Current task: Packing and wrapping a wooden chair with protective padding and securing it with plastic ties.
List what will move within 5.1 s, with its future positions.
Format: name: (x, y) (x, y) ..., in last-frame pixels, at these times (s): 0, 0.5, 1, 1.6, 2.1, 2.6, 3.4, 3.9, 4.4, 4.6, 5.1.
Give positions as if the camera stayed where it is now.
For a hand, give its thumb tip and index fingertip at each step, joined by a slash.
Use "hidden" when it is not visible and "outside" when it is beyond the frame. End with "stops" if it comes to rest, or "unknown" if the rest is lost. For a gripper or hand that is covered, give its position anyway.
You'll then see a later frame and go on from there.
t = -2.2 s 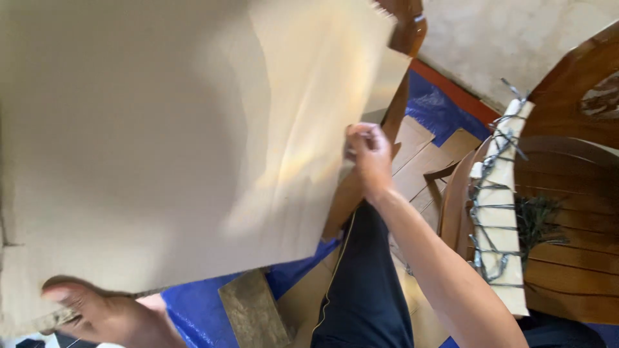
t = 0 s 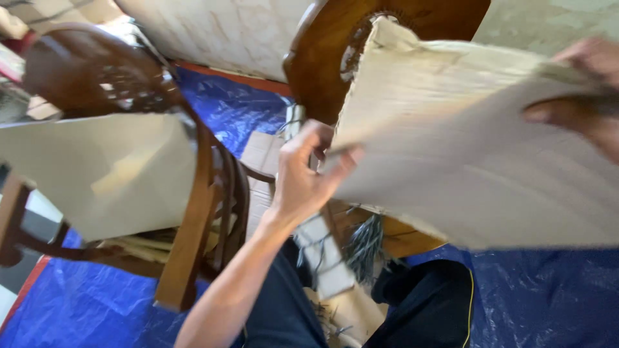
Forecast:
folded beige cardboard sheet: (474, 150) (549, 32) outside (406, 122) (373, 87) (375, 84) (398, 77) (380, 95) (376, 90) (363, 97) (337, 103)
wooden armchair with padded arms: (382, 193) (382, 193) (382, 193) (382, 193) (382, 193) (382, 193) (382, 193) (418, 159) (434, 162) (428, 175) (421, 188)
left hand: (350, 140)/(329, 136) outside outside (354, 98)/(347, 100) (340, 50)/(328, 20) (370, 16)/outside (376, 10)/outside (399, 8)/outside outside (399, 2)/outside (356, 20)/(338, 11)

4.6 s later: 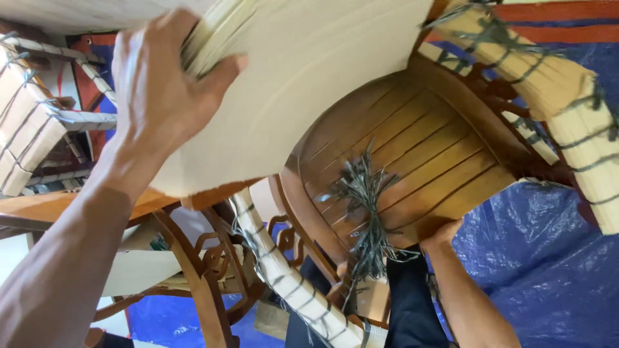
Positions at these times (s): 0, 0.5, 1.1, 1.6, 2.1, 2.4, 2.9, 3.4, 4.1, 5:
folded beige cardboard sheet: (285, 82) (257, 100) (251, 85) (303, 100) stops
wooden armchair with padded arms: (397, 159) (397, 151) (404, 158) (397, 113) stops
bundle of long dark plastic ties: hidden hidden hidden hidden outside outside outside (525, 320) outside outside
left hand: (246, 59)/(214, 32) (201, 100)/(165, 106) (208, 106)/(167, 107) (304, 119)/(273, 82) outside outside outside (520, 341)/outside outside outside
right hand: (461, 208)/(439, 192) (464, 185)/(439, 177) (442, 190)/(438, 192) (536, 295)/(542, 291) outside outside outside outside outside outside

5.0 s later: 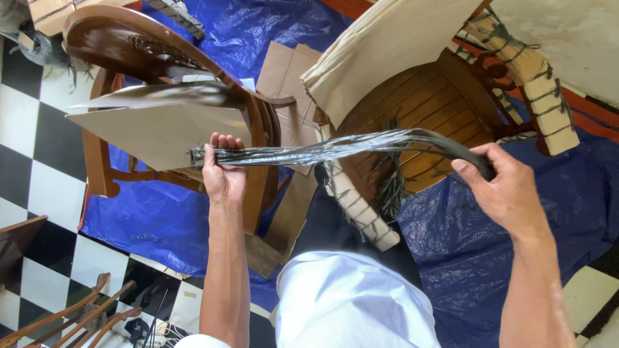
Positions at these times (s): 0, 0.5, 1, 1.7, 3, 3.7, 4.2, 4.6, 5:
bundle of long dark plastic ties: (348, 145) (316, 152) (320, 155) (330, 152) (338, 159) stops
single dark plastic tie: hidden hidden hidden hidden (320, 116) (303, 135) (292, 138) (352, 130) (399, 123)
left hand: (204, 144)/(214, 136) (231, 156)/(234, 152) (242, 166)/(235, 170) (302, 148)/(299, 145) (274, 112)/(276, 96) (263, 106)/(285, 80) (162, 84)/(181, 88) (163, 81)/(182, 92) (427, 134)/(440, 142)
right hand: (454, 161)/(466, 158) (390, 159)/(398, 161) (394, 166)/(394, 164) (402, 163)/(403, 161) (374, 163)/(379, 168) (331, 184)/(337, 182) (378, 186)/(386, 192) (508, 160)/(521, 168) (428, 165)/(422, 153)

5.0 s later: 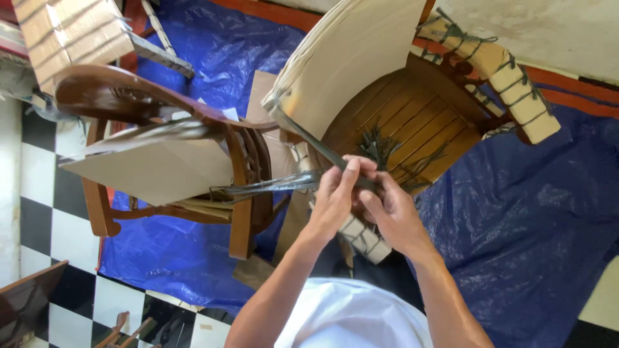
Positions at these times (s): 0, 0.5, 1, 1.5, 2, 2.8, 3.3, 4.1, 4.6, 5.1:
folded beige cardboard sheet: (343, 63) (343, 63) (343, 63) (346, 44) (325, 57) (259, 2) stops
wooden armchair with padded arms: (406, 121) (406, 121) (406, 121) (411, 120) (404, 118) (390, 98) stops
single dark plastic tie: (329, 155) (457, 139) (417, 178) (407, 217) (441, 193) (480, 130) (400, 150) (310, 89) (305, 85) (287, 73)
left hand: (354, 163)/(371, 167) (244, 82)/(248, 80) (322, 15)/outside (348, 6)/outside (302, 40)/(295, 24) (281, 49)/(305, 62) (326, 96)/(334, 103) (297, 99)/(301, 102) (243, 73)/(252, 86) (233, 43)/(241, 58)
right hand: (362, 192)/(358, 179) (459, 151)/(449, 151) (427, 185)/(429, 180) (400, 248)/(394, 244) (457, 226)/(447, 224) (438, 150)/(448, 137) (340, 110)/(346, 112) (341, 123)/(348, 126) (330, 101)/(324, 88) (330, 87)/(326, 86)

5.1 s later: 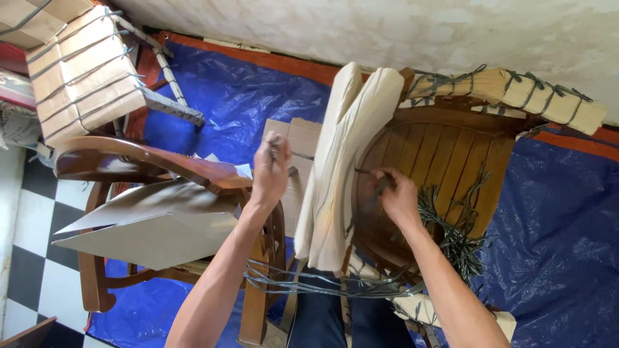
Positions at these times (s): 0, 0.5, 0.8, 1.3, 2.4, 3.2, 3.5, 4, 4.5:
single dark plastic tie: (334, 164) (351, 164) (349, 163) (337, 150) (339, 161) (340, 150) (347, 158) (342, 152) (331, 155)
left hand: (279, 140)/(285, 153) (322, 139)/(327, 145) (348, 166)/(344, 164) (349, 154)/(351, 147) (331, 144)/(334, 159) (308, 137)/(317, 139) (313, 141)/(320, 144) (310, 142)/(318, 145) (320, 165)/(319, 168)
right hand: (379, 176)/(373, 172) (388, 169)/(377, 168) (361, 168)/(346, 157) (340, 152)/(334, 147) (341, 164)/(343, 154) (355, 161)/(360, 160) (360, 190)/(355, 174) (350, 159)/(349, 152) (333, 146)/(335, 143)

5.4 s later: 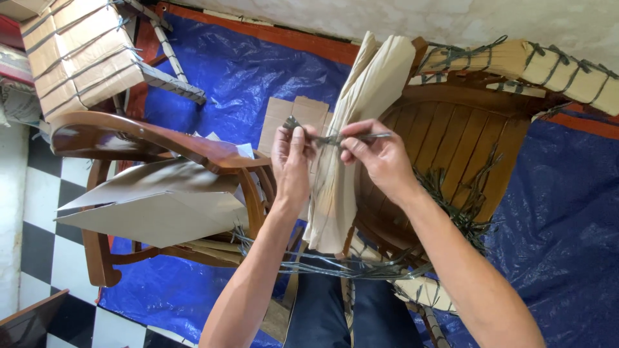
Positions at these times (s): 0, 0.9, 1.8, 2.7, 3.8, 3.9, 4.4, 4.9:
left hand: (301, 129)/(306, 132) (341, 146)/(337, 139) (317, 137)/(316, 134) (324, 144)/(314, 142) (321, 159)/(321, 145) (315, 159)/(317, 149) (327, 148)/(328, 139) (332, 147)/(330, 140)
right hand: (346, 142)/(343, 133) (351, 158)/(345, 148) (346, 145)/(345, 142) (325, 142)/(325, 138) (327, 138)/(328, 135) (330, 138)/(330, 138) (331, 147)/(329, 144) (345, 146)/(346, 132)

